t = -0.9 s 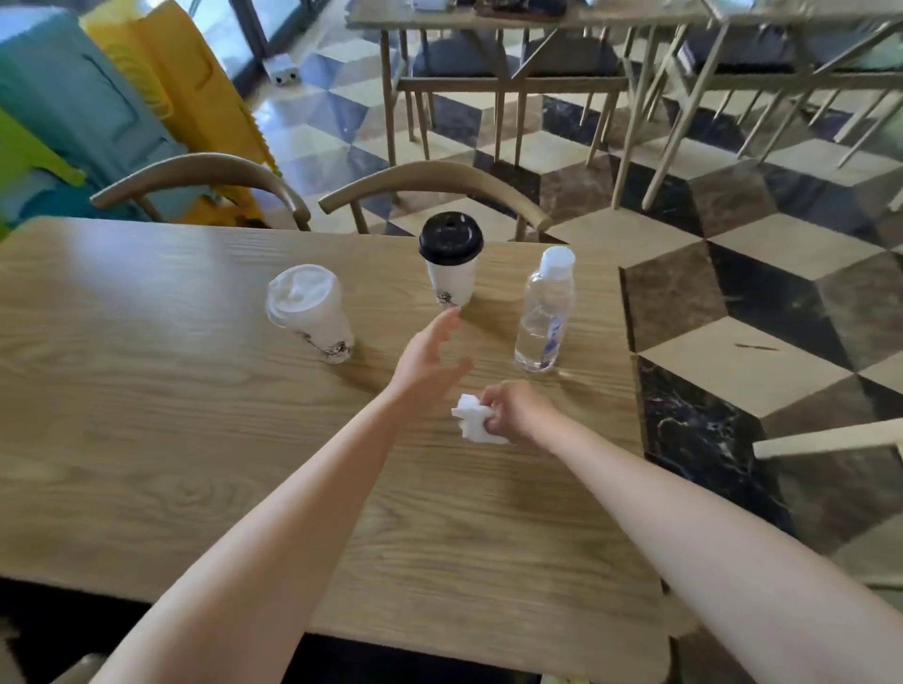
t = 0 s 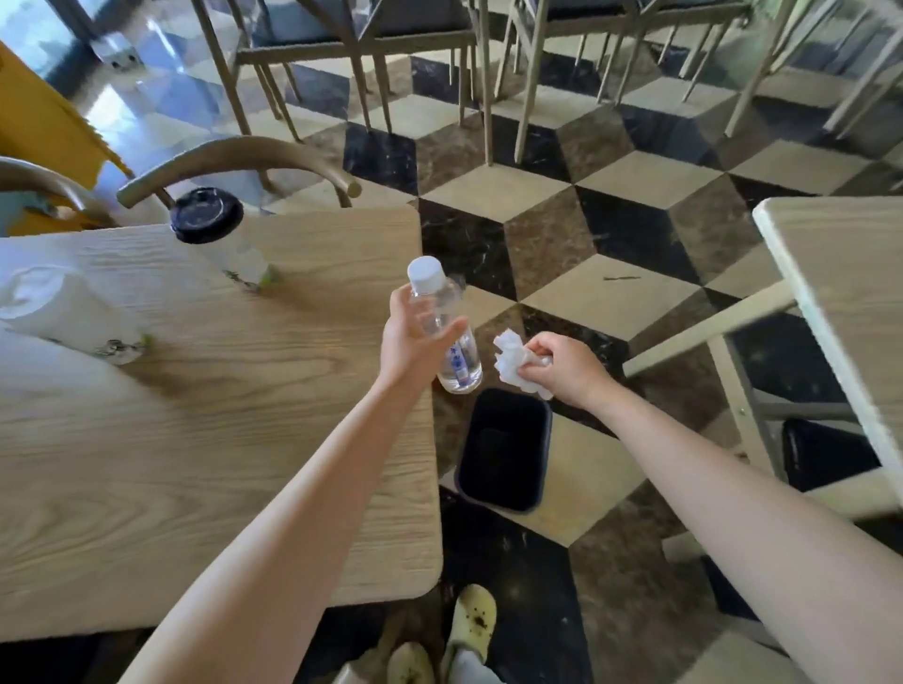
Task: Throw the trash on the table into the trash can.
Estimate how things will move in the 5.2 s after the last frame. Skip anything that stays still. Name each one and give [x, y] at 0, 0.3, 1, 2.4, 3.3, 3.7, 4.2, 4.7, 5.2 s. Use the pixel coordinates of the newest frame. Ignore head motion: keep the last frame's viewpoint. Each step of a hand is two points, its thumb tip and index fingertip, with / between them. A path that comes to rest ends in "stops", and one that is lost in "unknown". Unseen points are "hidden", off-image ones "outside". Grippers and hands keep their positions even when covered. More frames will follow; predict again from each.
crumpled white tissue: [516, 362] [547, 413] [506, 450] [492, 458] stops
clear plastic bottle with white cap: [446, 329] [501, 379] [495, 450] hidden hidden hidden hidden [476, 472] [476, 472]
paper cup with white lid: [73, 319] [73, 319] [73, 319] [73, 319] [73, 319] [73, 319] [109, 310] [217, 249] [473, 311]
paper cup with black lid: [223, 238] [223, 238] [223, 238] [223, 238] [223, 238] [223, 238] [221, 235] [313, 208] [549, 308]
left hand: [466, 315]/[424, 285] [521, 372]/[484, 347] [509, 455]/[489, 436] [517, 444]/[502, 455] [225, 376]/[220, 381] [107, 340]/[117, 359] [135, 296]/[79, 299] [235, 234]/[188, 223] [508, 316]/[458, 278]
right hand: [515, 367]/[523, 359] [559, 412]/[561, 411] [520, 450]/[518, 437] [551, 456]/[544, 440] [325, 306]/[334, 300] [276, 269]/[279, 257] [221, 259]/[219, 211] [314, 226]/[315, 176] [542, 336]/[551, 294]

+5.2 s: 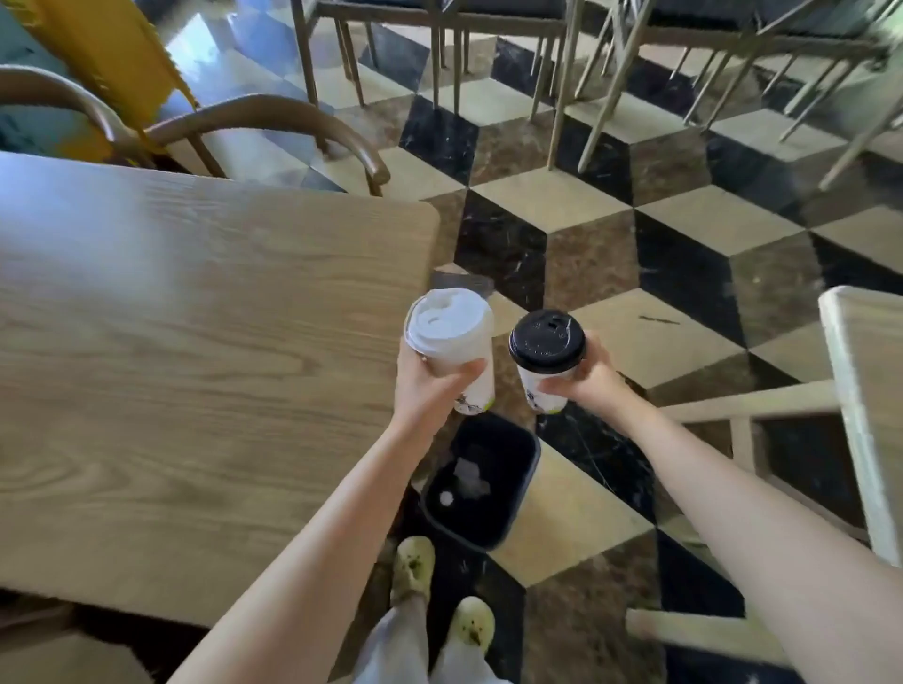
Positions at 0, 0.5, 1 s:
paper cup with white lid: [456, 348] [462, 474] [461, 494]
paper cup with black lid: [546, 361] [511, 456] [493, 474]
left hand: [489, 367]/[442, 312] [493, 484]/[455, 453] [478, 489]/[453, 483]
right hand: [528, 392]/[554, 344] [494, 467]/[519, 439] [486, 484]/[515, 460]

